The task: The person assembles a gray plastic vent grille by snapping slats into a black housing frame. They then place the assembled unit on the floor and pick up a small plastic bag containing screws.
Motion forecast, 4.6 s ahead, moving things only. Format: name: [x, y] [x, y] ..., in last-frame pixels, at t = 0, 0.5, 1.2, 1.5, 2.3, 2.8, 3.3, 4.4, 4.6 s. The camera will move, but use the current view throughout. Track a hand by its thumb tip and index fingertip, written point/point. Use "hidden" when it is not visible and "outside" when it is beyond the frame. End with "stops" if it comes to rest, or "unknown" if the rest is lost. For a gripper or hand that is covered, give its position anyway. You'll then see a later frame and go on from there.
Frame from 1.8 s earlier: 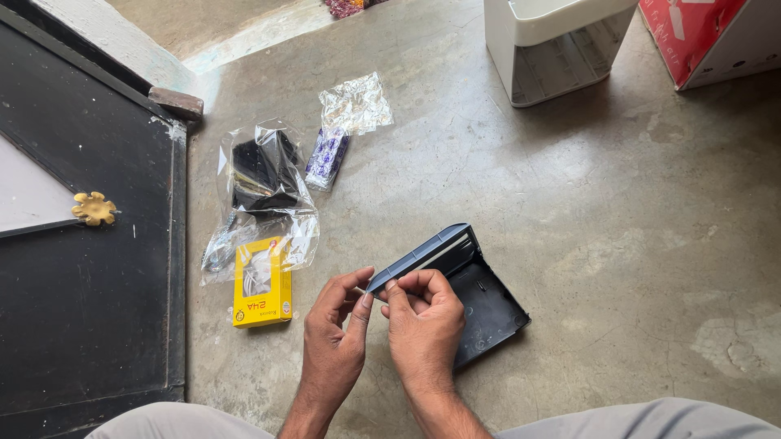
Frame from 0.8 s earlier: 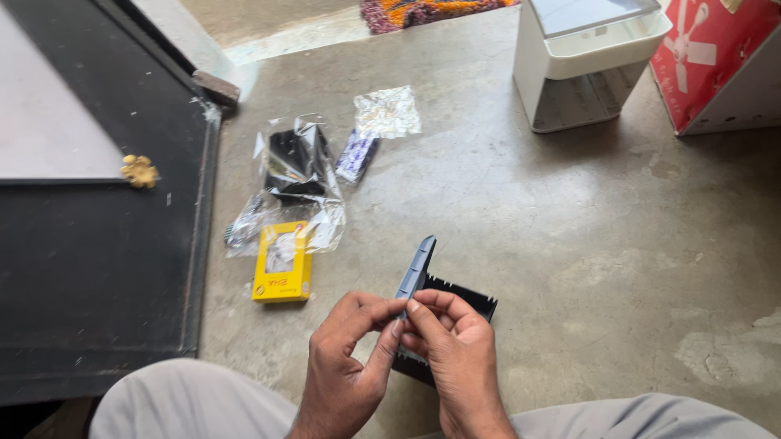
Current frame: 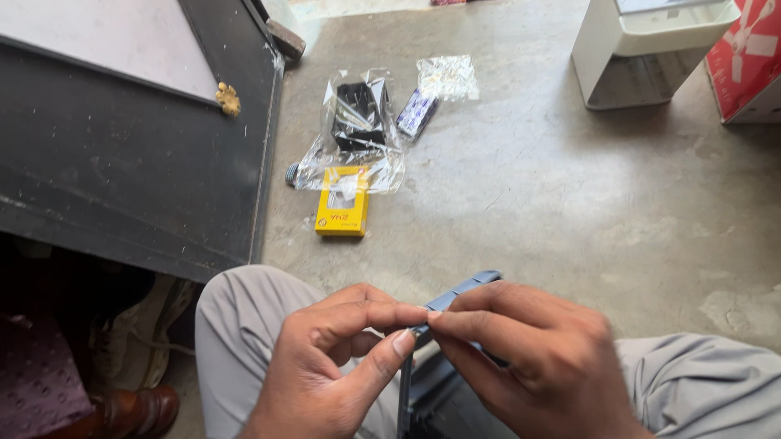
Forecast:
gray slatted vent grille with black housing: [442, 372] outside outside outside outside outside outside outside outside
left hand: [408, 339]/[426, 319] [411, 397]/[435, 396] [454, 433]/[471, 435] [466, 434]/[471, 431] [469, 431]/[471, 427] [471, 435]/[473, 430] outside outside/[473, 438] outside/[473, 438]
right hand: [436, 334]/[441, 320] outside/[460, 427] outside outside outside outside outside outside outside

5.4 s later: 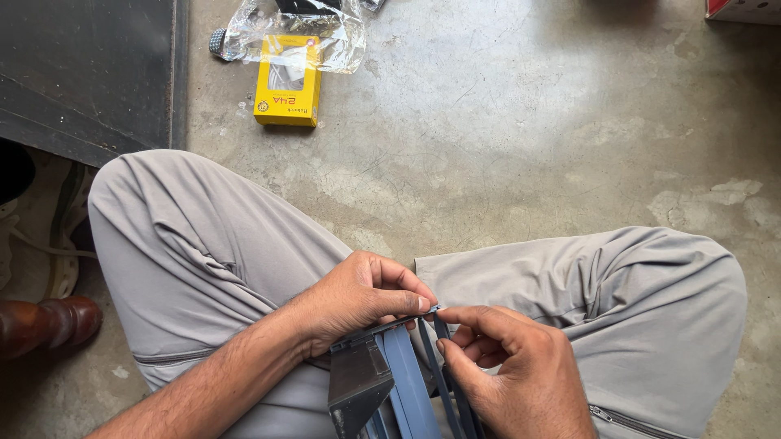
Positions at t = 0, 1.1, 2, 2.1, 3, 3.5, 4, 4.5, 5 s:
gray slatted vent grille with black housing: [394, 380] [397, 388] [401, 393] [401, 394] [402, 395] [402, 397] [401, 390] stops
left hand: [427, 305]/[430, 305] [428, 314]/[432, 318] [427, 320]/[430, 321] [426, 319]/[431, 322] [427, 324]/[431, 326] [426, 325]/[430, 327] [427, 317]/[430, 320] stops
right hand: [444, 348]/[442, 318] [434, 355]/[436, 325] [433, 349]/[435, 329] [434, 347]/[435, 332] [431, 344]/[437, 336] [432, 345]/[437, 338] [432, 339]/[434, 332] [437, 339]/[441, 331] [437, 337]/[441, 328]

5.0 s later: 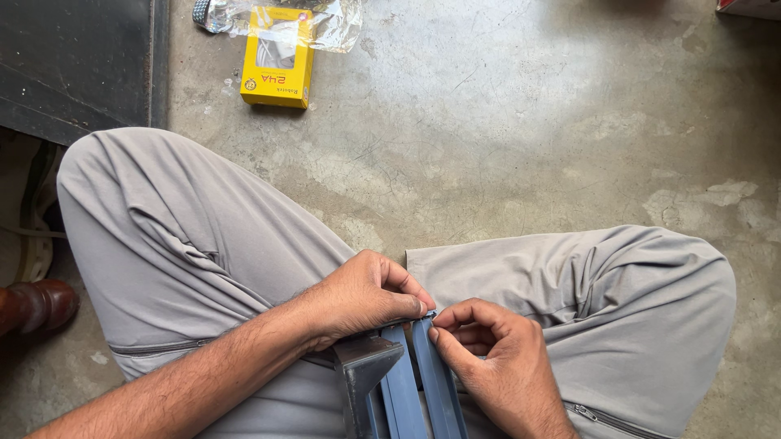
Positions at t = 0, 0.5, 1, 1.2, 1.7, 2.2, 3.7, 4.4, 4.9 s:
gray slatted vent grille with black housing: [395, 383] [395, 381] [395, 380] [394, 381] [391, 383] [393, 383] [463, 153] [456, 158] [459, 151]
left hand: [423, 307]/[426, 313] [424, 305]/[426, 310] [424, 305]/[426, 310] [423, 306]/[426, 310] [424, 309]/[427, 312] [421, 311]/[426, 314] [457, 152]/[460, 131] [494, 199]/[482, 152] [500, 195]/[495, 155]
right hand: [431, 331]/[435, 321] [438, 344]/[440, 328] [434, 333]/[443, 322] [437, 335]/[442, 326] [429, 327]/[432, 296] [435, 333]/[439, 298] [490, 110]/[505, 95] [502, 121]/[525, 116] [553, 113]/[554, 118]

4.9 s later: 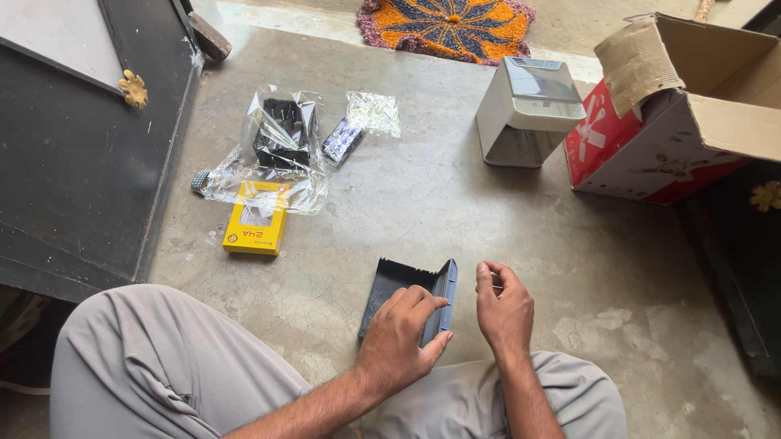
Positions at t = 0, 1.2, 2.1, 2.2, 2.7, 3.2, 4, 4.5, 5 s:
gray slatted vent grille with black housing: [412, 300] [413, 299] [411, 284] [412, 282] [414, 275] [414, 272] [416, 269] [431, 250] [477, 194]
left hand: [447, 338]/[441, 304] [398, 332]/[397, 324] [349, 335]/[363, 294] [350, 331]/[362, 288] [357, 320]/[364, 272] [359, 322]/[363, 271] [358, 321]/[365, 267] [375, 303]/[382, 249] [427, 223]/[437, 183]
right hand: [483, 266]/[486, 268] [473, 301]/[457, 288] [457, 320]/[449, 299] [460, 316]/[455, 294] [464, 316]/[461, 282] [465, 316]/[463, 281] [465, 314]/[465, 278] [475, 301]/[476, 262] [506, 240]/[513, 211]

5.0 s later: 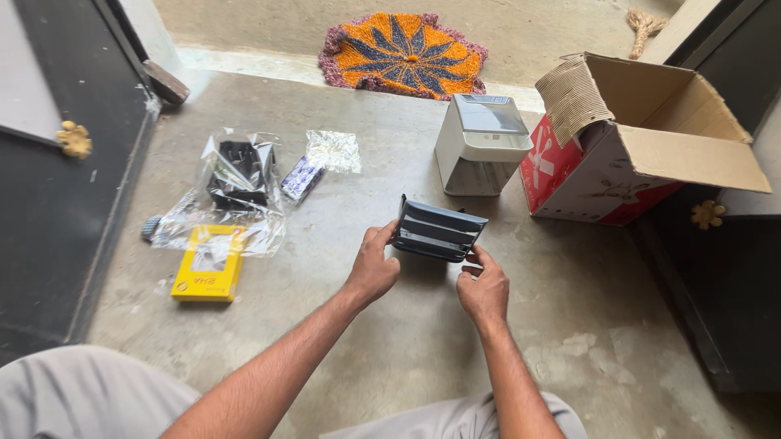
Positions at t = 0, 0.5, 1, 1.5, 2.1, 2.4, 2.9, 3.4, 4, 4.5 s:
gray slatted vent grille with black housing: [437, 230] [431, 204] [412, 176] [408, 173] [389, 200] [387, 203] [376, 214] [374, 214] [391, 202] [400, 197]
left hand: [387, 262]/[396, 221] [378, 236]/[389, 193] [332, 231]/[348, 167] [319, 235]/[336, 162] [334, 243]/[336, 185] [331, 234]/[343, 189] [336, 215]/[339, 192] [335, 212]/[337, 192] [331, 235]/[341, 181] [334, 242]/[347, 181]
right hand: [469, 275]/[475, 245] [467, 243]/[470, 212] [465, 237]/[475, 188] [461, 244]/[472, 190] [410, 255]/[430, 215] [367, 275]/[382, 233] [344, 294]/[354, 255] [343, 295]/[351, 254] [402, 264]/[424, 230] [423, 255]/[443, 227]

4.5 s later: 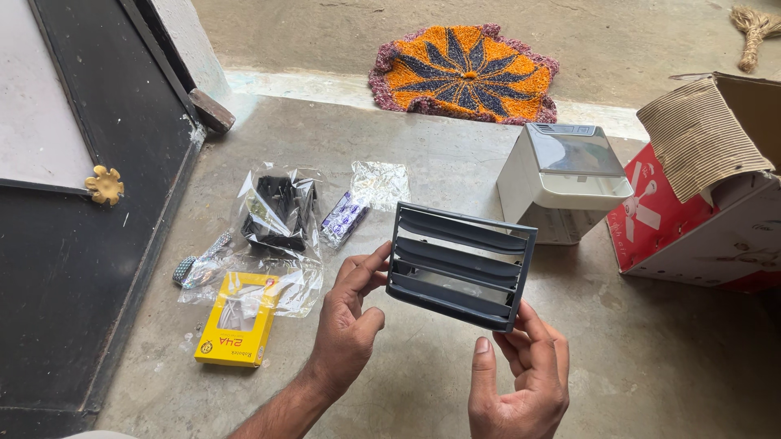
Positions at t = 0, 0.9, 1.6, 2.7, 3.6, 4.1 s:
gray slatted vent grille with black housing: [460, 266] [462, 268] [450, 272] [456, 284] [454, 282] [451, 278]
left hand: [375, 323]/[393, 244] [379, 328]/[396, 246] [377, 326]/[389, 258] [393, 330]/[393, 269] [393, 316]/[394, 251] [378, 334]/[385, 244]

